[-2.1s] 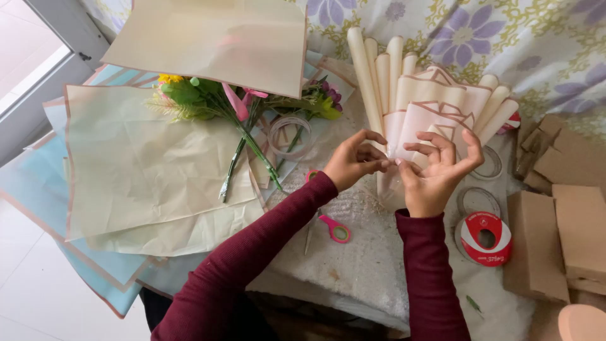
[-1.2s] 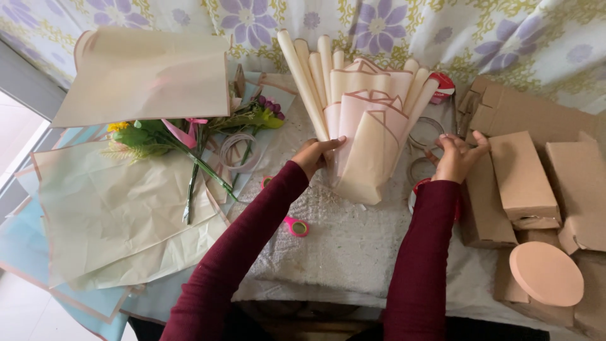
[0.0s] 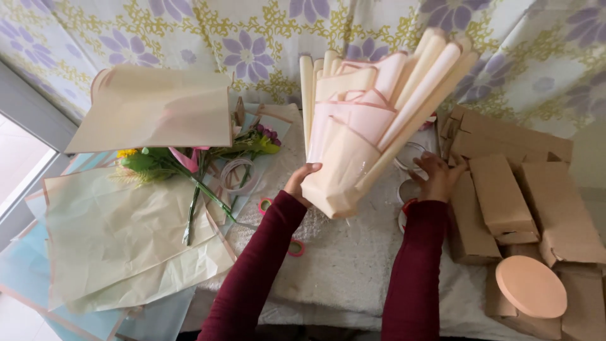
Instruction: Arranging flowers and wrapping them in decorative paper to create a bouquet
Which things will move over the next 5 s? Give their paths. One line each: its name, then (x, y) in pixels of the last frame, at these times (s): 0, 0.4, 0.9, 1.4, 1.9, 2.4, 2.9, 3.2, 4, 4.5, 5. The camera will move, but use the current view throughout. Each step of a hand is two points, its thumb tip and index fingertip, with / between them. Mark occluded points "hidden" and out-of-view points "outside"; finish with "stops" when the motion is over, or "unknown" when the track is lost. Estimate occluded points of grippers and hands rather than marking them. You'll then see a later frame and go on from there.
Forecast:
cream and pink paper bouquet wrap: (358, 131) (344, 124) (335, 121) (338, 122) (335, 127) (339, 121) (387, 97) (420, 111) (340, 138) (323, 141) (327, 144)
left hand: (323, 160)/(330, 161) (311, 170)/(331, 171) (308, 173)/(328, 169) (310, 177)/(330, 167) (304, 179)/(326, 165) (314, 182)/(309, 148) (351, 161)/(346, 130) (384, 172)/(362, 116) (329, 164)/(317, 170) (321, 165)/(312, 168) (320, 168)/(309, 172)
right hand: (427, 158)/(453, 152) (392, 175)/(412, 131) (359, 177)/(407, 138) (361, 166)/(407, 142) (378, 152)/(377, 146) (365, 152)/(368, 143) (409, 142)/(412, 132) (444, 161)/(447, 150) (334, 173)/(347, 163) (335, 177)/(327, 151) (325, 153)/(332, 113)

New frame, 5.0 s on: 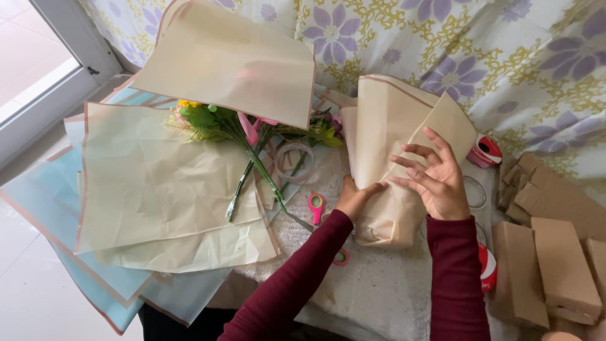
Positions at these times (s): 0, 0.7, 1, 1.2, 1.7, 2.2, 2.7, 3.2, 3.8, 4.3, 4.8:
small strip of clear tape: hidden (405, 165) (401, 175) (402, 175) (391, 174) (391, 177) (390, 176) (388, 178) (391, 178) (390, 180) (384, 177)
left hand: (388, 182)/(364, 179) (390, 183)/(364, 178) (381, 184)/(349, 168) (381, 189)/(351, 156) (375, 179)/(381, 169) (378, 179)/(372, 176) (387, 177)/(387, 176) (386, 182)/(384, 177) (382, 186)/(386, 180) (386, 187)/(387, 179) (375, 185)/(383, 175)
right hand: (409, 170)/(427, 129) (409, 165)/(438, 143) (403, 171)/(437, 147) (403, 173)/(440, 148) (401, 173)/(433, 148) (405, 173)/(436, 149) (392, 178)/(425, 149) (399, 174)/(426, 149) stops

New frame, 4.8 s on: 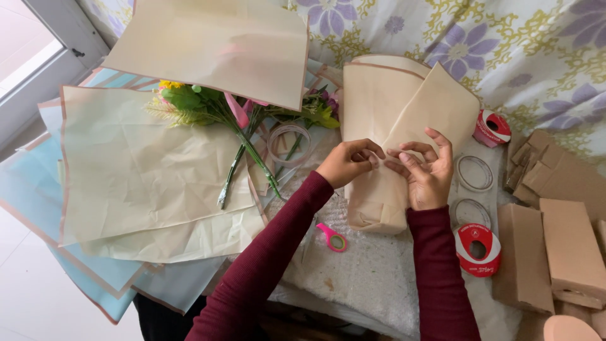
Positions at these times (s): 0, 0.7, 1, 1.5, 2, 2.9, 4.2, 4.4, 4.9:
left hand: (374, 167)/(383, 156) (368, 162)/(374, 154) (366, 161)/(370, 157) (367, 169)/(369, 164) (359, 163)/(362, 156) (367, 170)/(364, 160) (365, 173)/(359, 166) (365, 175)/(355, 169) (370, 137)/(358, 153)
right hand: (402, 153)/(428, 130) (385, 144)/(415, 120) (380, 143)/(410, 119) (381, 143)/(410, 122) (381, 141)/(410, 121) (382, 143)/(408, 124) (377, 151)/(407, 117) (391, 141)/(422, 112) (358, 174)/(379, 141)

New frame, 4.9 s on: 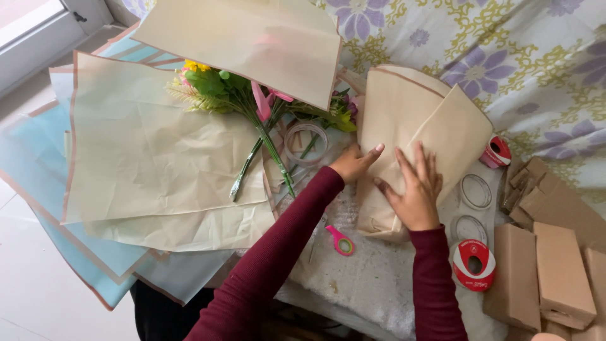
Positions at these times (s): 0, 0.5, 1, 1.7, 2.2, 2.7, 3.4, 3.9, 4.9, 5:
small strip of clear tape: hidden hidden hidden hidden hidden hidden (87, 174) (83, 140) (379, 137) (401, 140)
left hand: (389, 146)/(371, 159) (403, 166)/(368, 122) (380, 152)/(361, 129) (220, 178)/(213, 153) (217, 204)/(210, 167) (107, 180)/(94, 182) (100, 186)/(100, 190) (101, 189)/(110, 188) (383, 140)/(382, 130) (401, 141)/(400, 134)
right hand: (374, 181)/(396, 150) (429, 169)/(456, 165) (425, 168)/(469, 162) (242, 201)/(235, 190) (231, 201)/(232, 192) (144, 176)/(132, 173) (86, 170)/(80, 166) (69, 140)/(78, 135) (392, 128)/(386, 129) (412, 135)/(408, 137)

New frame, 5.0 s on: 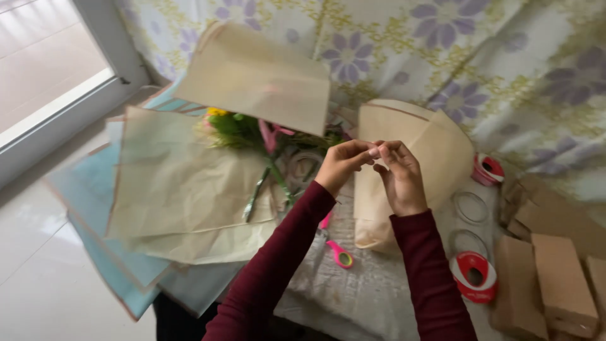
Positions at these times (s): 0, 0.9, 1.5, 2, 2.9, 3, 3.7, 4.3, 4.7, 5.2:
small strip of clear tape: (376, 152) (389, 174) (392, 174) (398, 178) (410, 184) (410, 184) (409, 186) (412, 184) (420, 162) (403, 155)
left hand: (376, 153)/(376, 148) (382, 161)/(392, 153) (395, 164)/(398, 157) (397, 183)/(392, 163) (407, 185)/(408, 183) (407, 184)/(407, 184) (412, 187)/(404, 195) (404, 196)/(410, 184) (379, 169)/(384, 159) (392, 176)/(399, 167)
right hand: (383, 146)/(381, 149) (396, 185)/(393, 181) (399, 185)/(396, 180) (404, 187)/(414, 176) (414, 183)/(415, 176) (412, 186)/(414, 177) (401, 186)/(404, 181) (418, 176)/(413, 176) (420, 158)/(424, 152) (403, 155)/(410, 141)

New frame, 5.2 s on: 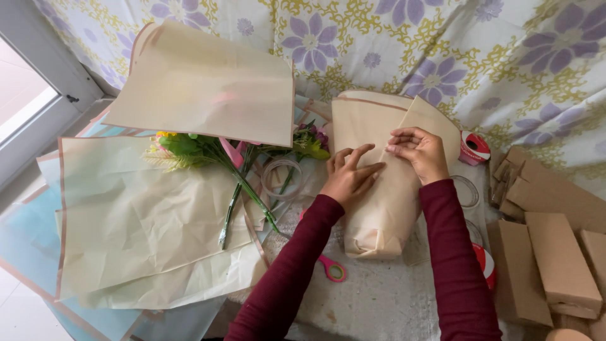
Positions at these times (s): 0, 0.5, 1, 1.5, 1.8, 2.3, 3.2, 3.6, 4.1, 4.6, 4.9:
right hand: (386, 150)/(392, 133) (384, 153)/(391, 134) (383, 155)/(388, 137) (380, 159)/(386, 138) (383, 155)/(400, 122) (387, 146)/(401, 124) (394, 137)/(400, 126) (393, 138)/(405, 117) (392, 134)/(409, 119) (389, 139)/(410, 118) (388, 131)/(409, 117)

